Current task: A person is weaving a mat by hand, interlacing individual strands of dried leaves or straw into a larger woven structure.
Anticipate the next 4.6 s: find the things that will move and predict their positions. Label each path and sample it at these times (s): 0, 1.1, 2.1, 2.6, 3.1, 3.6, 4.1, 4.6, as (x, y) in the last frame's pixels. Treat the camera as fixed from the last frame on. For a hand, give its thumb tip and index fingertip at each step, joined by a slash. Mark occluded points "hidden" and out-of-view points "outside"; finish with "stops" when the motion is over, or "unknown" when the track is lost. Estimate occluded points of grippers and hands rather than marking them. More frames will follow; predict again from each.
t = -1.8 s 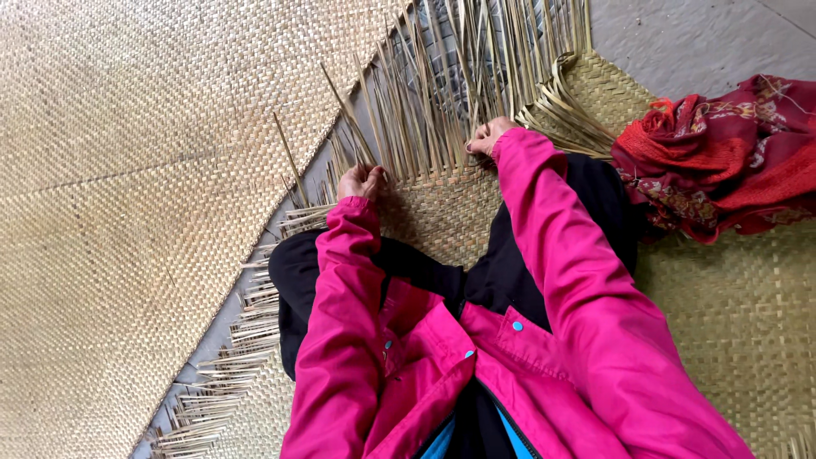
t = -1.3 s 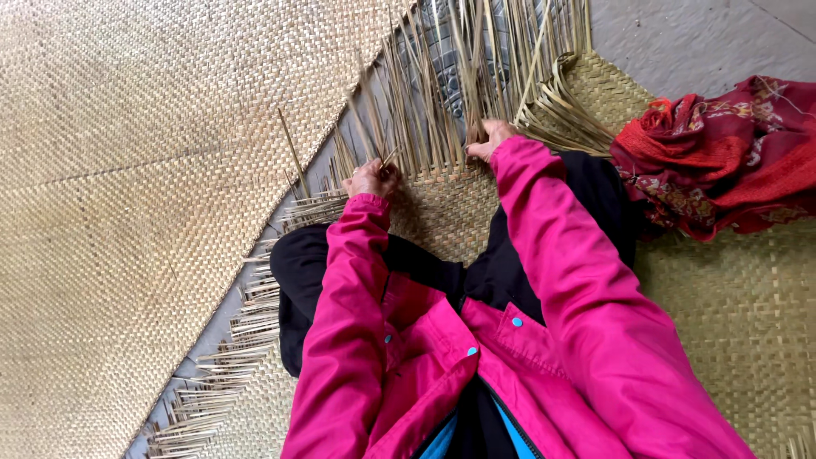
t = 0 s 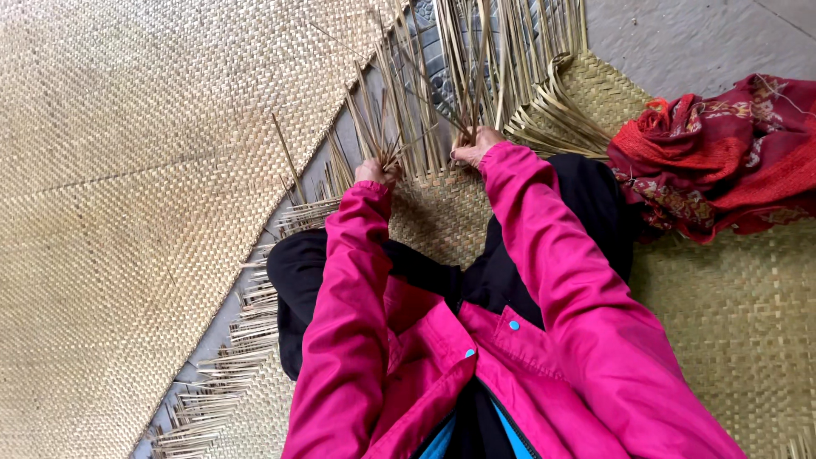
loose straw strands of the unfinished mat: (430, 115) (422, 126) (426, 126) (424, 140) (409, 139) (437, 131) (408, 114) (408, 114)
left hand: (399, 174)/(388, 177) (421, 178)/(411, 176) (430, 171)/(432, 160) (448, 177)/(453, 153) (436, 160)/(432, 149) (349, 176)/(348, 171) (344, 182)/(357, 171) (373, 194)/(370, 172)
right hand: (456, 147)/(455, 150) (446, 157)/(449, 166) (445, 165)/(443, 160) (441, 147)/(442, 144) (434, 132)/(417, 144) (543, 87)/(525, 76) (470, 167)/(454, 140) (439, 210)/(441, 164)

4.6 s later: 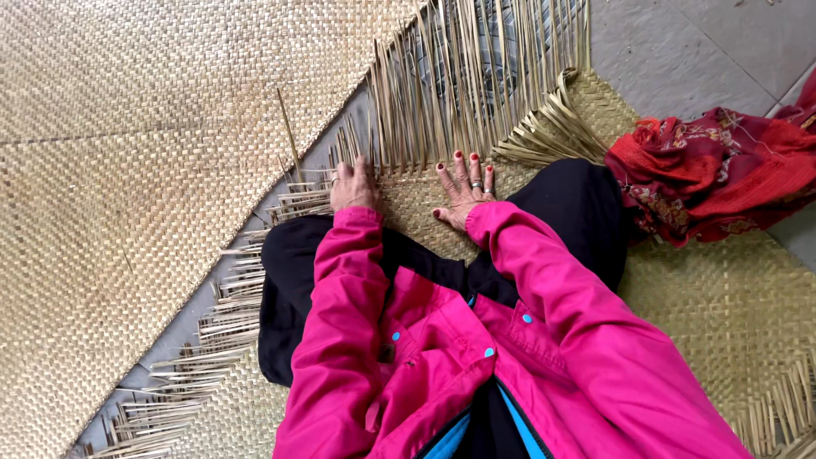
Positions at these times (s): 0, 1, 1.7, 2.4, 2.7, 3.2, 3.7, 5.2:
loose straw strands of the unfinished mat: (431, 115) (431, 115) (431, 115) (431, 115) (433, 104) (430, 103) (435, 102) (454, 101)
left hand: (367, 190)/(366, 168) (371, 170)/(369, 166) (381, 173)/(374, 172) (385, 173)/(381, 164) (385, 171)/(380, 171) (380, 168)/(374, 162) (387, 164)/(384, 165) (398, 166)/(386, 167)
right hand: (433, 212)/(439, 166) (497, 163)/(494, 156) (434, 225)/(434, 221) (491, 137)/(490, 138) (494, 143)/(496, 143) (505, 135)/(503, 133) (490, 145)/(478, 144) (482, 143)/(476, 140)

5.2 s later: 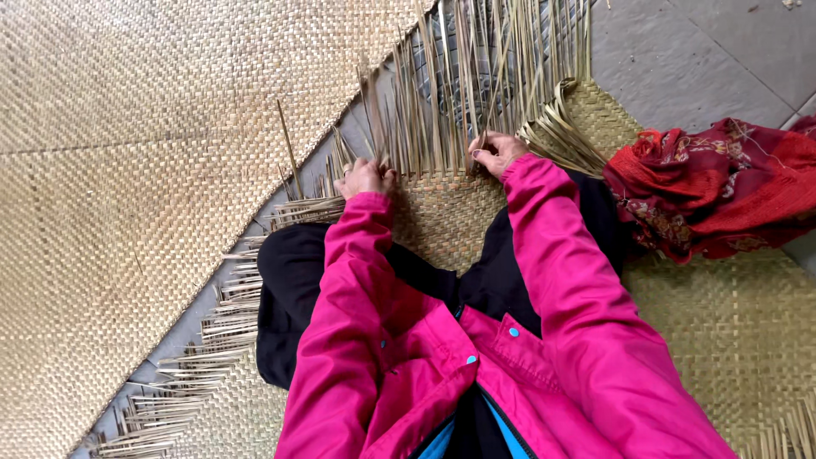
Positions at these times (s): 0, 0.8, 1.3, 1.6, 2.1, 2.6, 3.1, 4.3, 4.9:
left hand: (394, 176)/(383, 176) (397, 177)/(389, 177) (394, 172)/(390, 171) (400, 177)/(395, 179) (398, 182)/(391, 171) (401, 174)/(390, 172) (401, 178)/(390, 176) (409, 175)/(402, 171) (429, 165)/(413, 170)
right hand: (475, 153)/(470, 151) (469, 159)/(461, 157) (466, 154)/(465, 165) (459, 157)/(456, 150) (453, 161)/(455, 162) (462, 147)/(464, 145) (463, 158)/(453, 159) (450, 159)/(450, 173) (440, 161)/(446, 161)

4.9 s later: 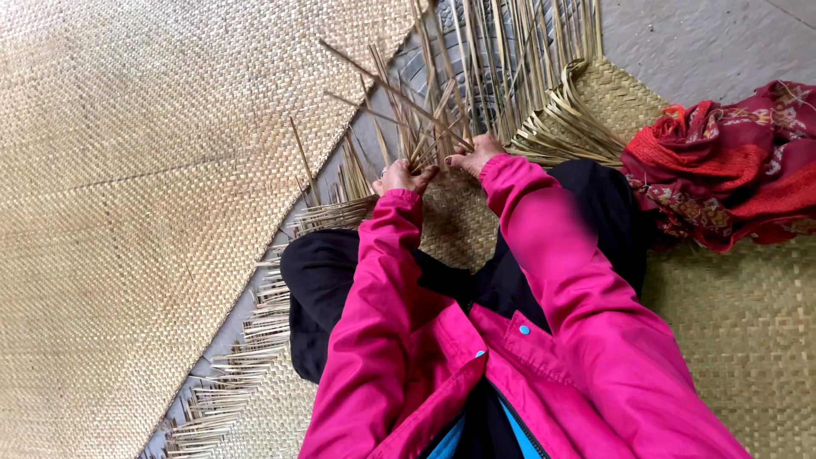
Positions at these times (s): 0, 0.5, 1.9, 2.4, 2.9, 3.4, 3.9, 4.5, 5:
loose straw strands of the unfinished mat: (433, 117) (447, 118) (422, 131) (408, 124) stops
left hand: (436, 167)/(422, 172) (443, 173)/(436, 174) (369, 185)/(373, 179) (366, 183)/(365, 176) (376, 186)/(375, 176) (374, 189)/(374, 183) (376, 184)/(373, 179) (372, 177)/(374, 181) (379, 184)/(372, 185)
right hand: (447, 162)/(454, 161) (455, 147)/(457, 141) (474, 91)/(511, 46) (462, 181)/(452, 160) (456, 176)/(455, 168) (401, 216)/(401, 173) (503, 166)/(501, 154) (514, 151)/(518, 153) (502, 167)/(496, 159)

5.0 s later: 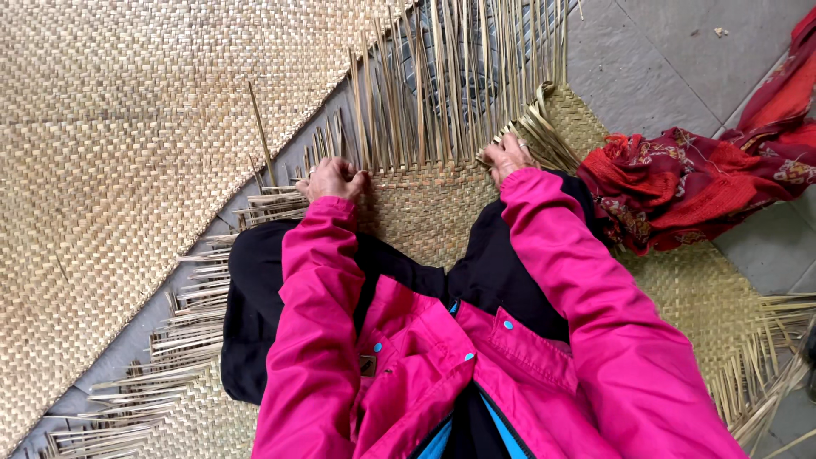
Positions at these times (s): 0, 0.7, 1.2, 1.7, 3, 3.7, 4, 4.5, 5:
loose straw strands of the unfinished mat: (418, 115) (418, 115) (418, 115) (424, 112) (433, 114) (428, 114) (429, 115) (435, 118) (436, 118)
left hand: (362, 176)/(352, 177) (363, 171)/(359, 163) (369, 169)/(362, 177) (371, 178)/(362, 168) (379, 173)/(367, 165) (386, 166)/(379, 175) (381, 177)/(372, 167) (388, 178)/(376, 164) (387, 180)/(379, 169)
right hand: (494, 172)/(490, 164) (498, 164)/(505, 160) (412, 250)/(413, 247) (458, 150)/(457, 151) (466, 154)/(468, 146) (449, 156)/(452, 158) (451, 157)/(454, 156) (459, 156)/(462, 154) (463, 149)/(464, 146)

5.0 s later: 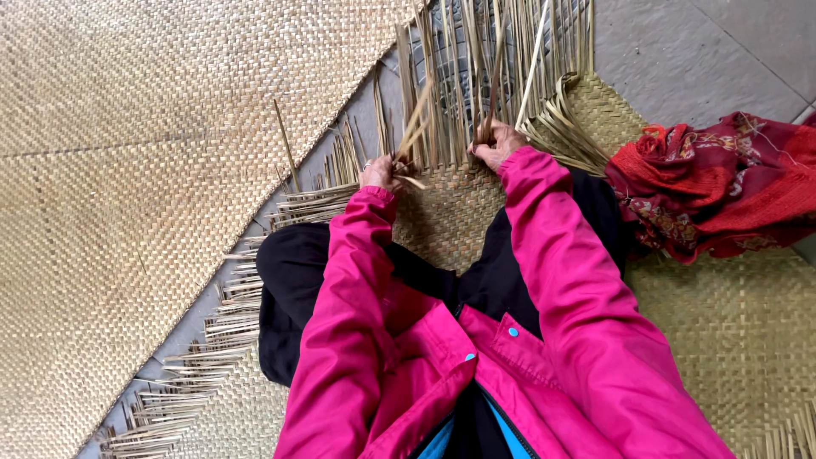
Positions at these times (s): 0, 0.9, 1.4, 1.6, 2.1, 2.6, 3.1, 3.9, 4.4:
loose straw strands of the unfinished mat: (446, 117) (440, 118) (440, 114) (443, 117) (442, 115) (435, 111) (399, 128) (419, 116) (419, 116)
single pale straw strand: (533, 64) (523, 75) (530, 70) (531, 72) (516, 66) hidden hidden hidden hidden
left hand: (405, 180)/(397, 169) (419, 174)/(409, 165) (403, 150)/(405, 147) (423, 155)/(420, 150) (443, 165)/(429, 167) (418, 145)/(416, 148) (424, 180)/(426, 178) (366, 179)/(365, 165) (376, 185)/(377, 177)
right hand: (472, 147)/(473, 144) (458, 152)/(459, 159) (456, 155)/(458, 155) (465, 148)/(462, 144) (448, 153)/(447, 152) (446, 139)/(451, 135) (398, 155)/(406, 172) (448, 191)/(447, 159) (454, 181)/(457, 168)

